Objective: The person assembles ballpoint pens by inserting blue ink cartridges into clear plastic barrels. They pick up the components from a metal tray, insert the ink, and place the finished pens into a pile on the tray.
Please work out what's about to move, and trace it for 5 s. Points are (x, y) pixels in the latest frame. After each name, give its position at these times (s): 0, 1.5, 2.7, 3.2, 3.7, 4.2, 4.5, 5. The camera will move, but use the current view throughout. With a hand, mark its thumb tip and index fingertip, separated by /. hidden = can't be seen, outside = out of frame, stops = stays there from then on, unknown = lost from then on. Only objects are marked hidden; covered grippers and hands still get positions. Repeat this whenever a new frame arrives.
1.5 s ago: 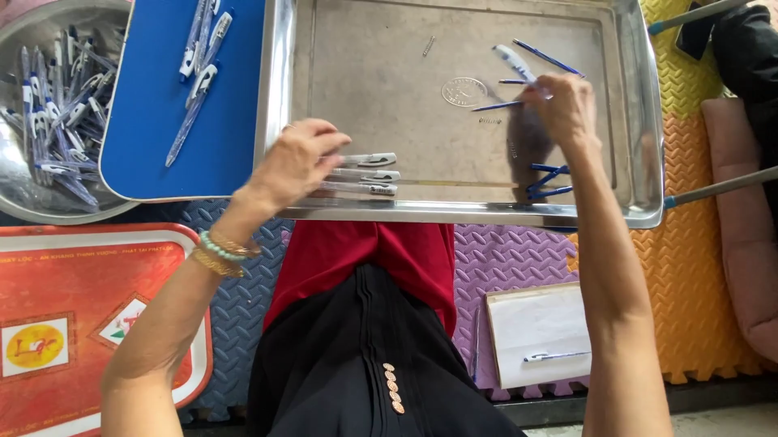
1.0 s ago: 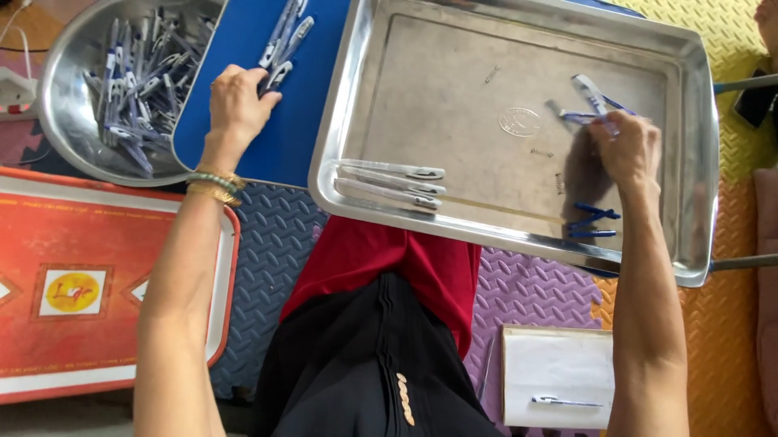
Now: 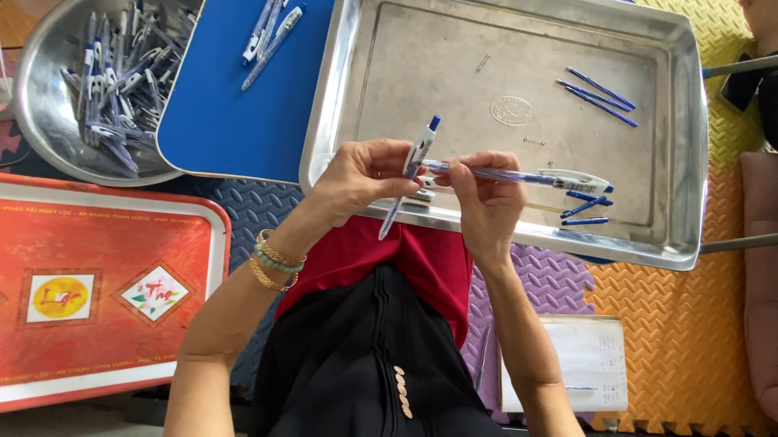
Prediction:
blue and white click pen: (523, 177) (536, 128) (683, 136) (680, 148) (643, 172) (686, 165) (554, 87) (554, 89)
clear pen with white clip: (410, 177) (433, 177) (464, 124) (493, 90) (451, 113) (422, 123) (387, 154) (386, 155)
blue ink cartridge: hidden hidden hidden (528, 131) (519, 95) (519, 95) (519, 95) (553, 100)
blue pen plunger: hidden hidden (607, 163) (608, 177) (591, 205) hidden hidden hidden
left hand: (419, 193)/(425, 150) (447, 189)/(457, 167) (466, 134)/(469, 134) (498, 107)/(493, 95) (462, 126)/(456, 114) (429, 133)/(435, 122) (408, 160)/(405, 156) (495, 81)/(490, 85)
right hand: (454, 166)/(467, 160) (492, 134)/(473, 132) (645, 145)/(623, 164) (643, 160)/(624, 183) (623, 192)/(609, 218) (653, 179)/(621, 187) (553, 104)/(555, 113) (564, 106)/(566, 100)

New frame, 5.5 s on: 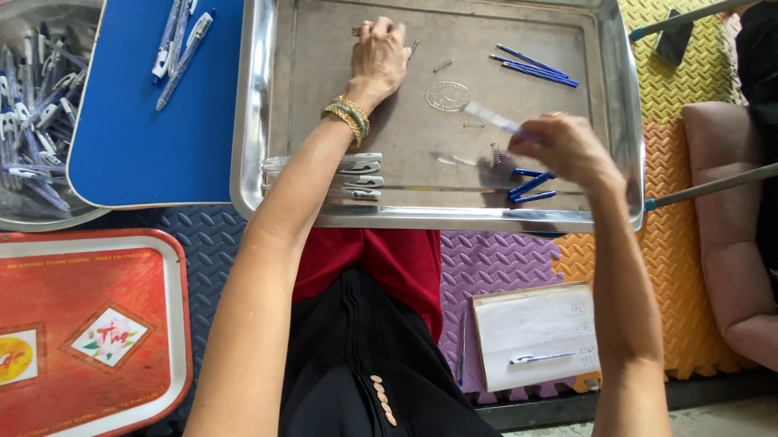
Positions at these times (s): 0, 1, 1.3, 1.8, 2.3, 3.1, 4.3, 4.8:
blue and white click pen: (504, 124) (545, 117) (542, 159) (468, 165) (458, 164) (473, 178) (533, 94) (543, 98)
clear pen with white clip: (185, 61) (185, 53) (178, 82) (345, 176) (353, 182) (364, 188) (396, 166) (411, 161)
blue pen plunger: hidden hidden hidden hidden hidden hidden (458, 130) (485, 136)
left hand: (410, 51)/(400, 38) (192, 62)/(178, 51) (186, 65)/(181, 53) (348, 177)/(365, 151) (356, 181)/(379, 156) (371, 189)/(388, 156) (396, 170)/(421, 154) (421, 159)/(441, 152)
right hand: (516, 151)/(512, 145) (526, 125)/(496, 151) (494, 153)/(482, 165) (399, 161)/(408, 153) (395, 163)/(402, 156) (400, 166)/(410, 158) (483, 106)/(457, 118) (500, 115)/(480, 143)

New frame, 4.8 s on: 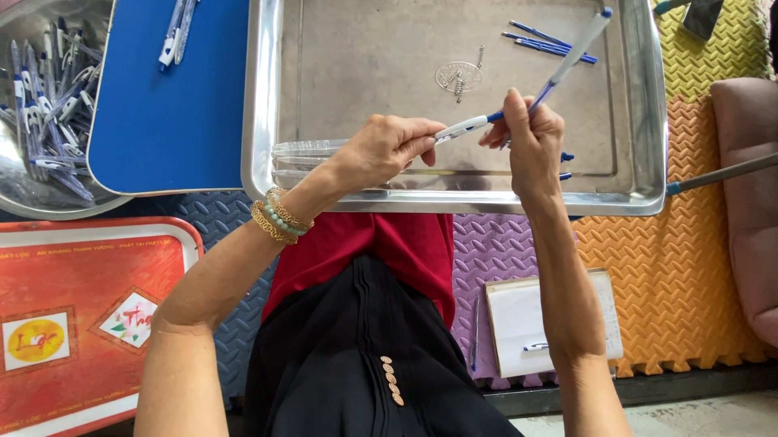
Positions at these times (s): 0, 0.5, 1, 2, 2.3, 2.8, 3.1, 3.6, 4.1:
blue and white click pen: (557, 75) (554, 83) (590, 106) (519, 84) (484, 89) (499, 105) (565, 52) (669, 109) (629, 171)
clear pen with white clip: (419, 143) (438, 138) (412, 117) (410, 60) (338, 130) (323, 137) stops
clear pen with white clip: (185, 28) (185, 28) (185, 28) (185, 28) (185, 28) (185, 28) (185, 28) (179, 11) (150, 89)
blue ink cartridge: hidden hidden hidden (473, 104) (466, 110) (483, 120) (541, 79) stops
blue pen plunger: (496, 117) (527, 136) (551, 151) hidden hidden (542, 153) stops
left hand: (431, 143)/(451, 136) (451, 140)/(466, 142) (426, 109)/(420, 117) (412, 68)/(420, 58) (349, 135)/(344, 124) (446, 113)/(437, 115) (451, 93)/(440, 91) (201, 21)/(187, 22) (204, 99)/(194, 73)
right hand: (512, 95)/(491, 125) (516, 97)/(495, 134) (577, 127)/(569, 157) (508, 109)/(515, 104) (489, 112)/(488, 106) (503, 120)/(506, 110) (564, 74)/(570, 73) (660, 91)/(610, 112) (567, 147)/(559, 159)

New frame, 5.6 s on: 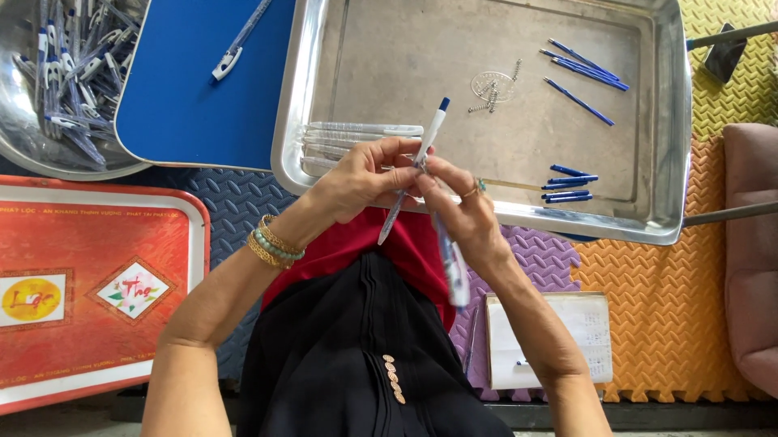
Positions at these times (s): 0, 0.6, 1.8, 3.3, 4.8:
blue and white click pen: (445, 249) (608, 67) (647, 131) (548, 112) (520, 82)
clear pen with white clip: (413, 170) (433, 189) (431, 98) (357, 129) (357, 129)
clear pen with white clip: (243, 36) (243, 36) (243, 36) (243, 36) (448, 185)
blue pen plunger: hidden (510, 122) (584, 165) hidden hidden
left hand: (424, 172)/(436, 144) (439, 194)/(465, 169) (436, 104)/(439, 95) (417, 16)/(415, 12) (423, 168)/(443, 152)
right hand: (427, 184)/(424, 181) (555, 81)/(535, 105) (614, 151)/(600, 158) (548, 140)/(556, 147) (489, 127)/(482, 117)

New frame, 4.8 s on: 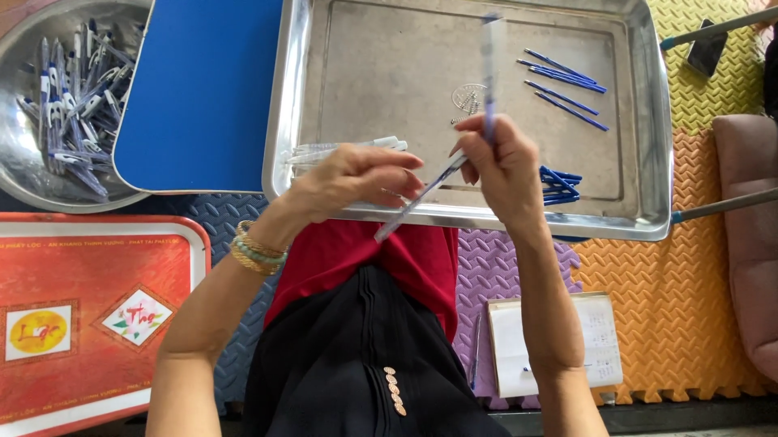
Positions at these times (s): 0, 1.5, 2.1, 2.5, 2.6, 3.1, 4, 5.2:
blue and white click pen: (490, 91) (507, 193) (509, 122) (502, 109) (513, 125) (513, 175) (449, 242) (615, 132)
clear pen with white clip: (423, 194) (409, 189) (410, 194) (411, 190) (412, 183) (410, 178) (413, 180) (408, 197)
left hand: (404, 179)/(423, 163) (424, 195)/(427, 168) (427, 196)/(435, 171) (431, 190)/(442, 168) (428, 184)/(440, 161) (420, 184)/(431, 160) (430, 180)/(432, 162) (433, 198)/(448, 190)
right hand: (465, 136)/(458, 127) (431, 179)/(444, 175) (467, 137)/(451, 131) (466, 130)/(451, 141) (486, 125)/(463, 130) (441, 168)/(447, 159) (420, 179)/(419, 182) (600, 141)/(596, 139)

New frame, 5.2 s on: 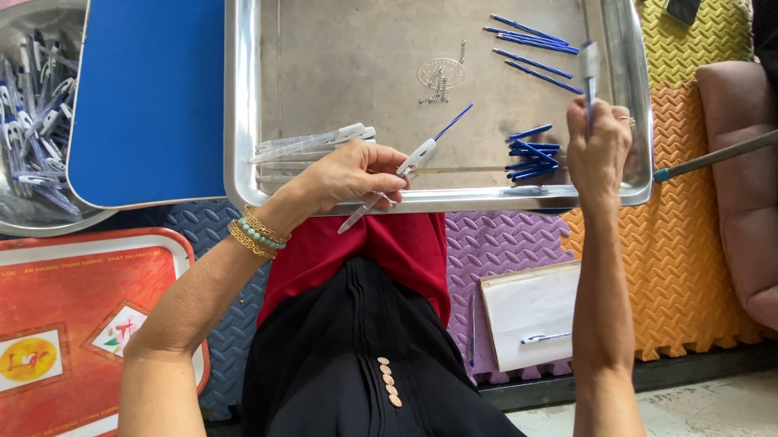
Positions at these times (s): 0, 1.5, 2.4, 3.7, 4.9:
blue and white click pen: (590, 97) (613, 65) (501, 43) (575, 63) (562, 28)
clear pen with white clip: (387, 186) (438, 76) (331, 144) (436, 204) (436, 204)
blue ink cartridge: (447, 127) (539, 75) hidden hidden hidden
left hand: (405, 186)/(421, 177) (456, 84)/(451, 85) (349, 146)/(350, 128) (111, 132)/(29, 163) (114, 131)/(56, 154)
right hand: (575, 108)/(571, 106) (584, 60)/(577, 66) (511, 67)/(510, 50) (558, 74)/(561, 66) (547, 37)/(560, 40)

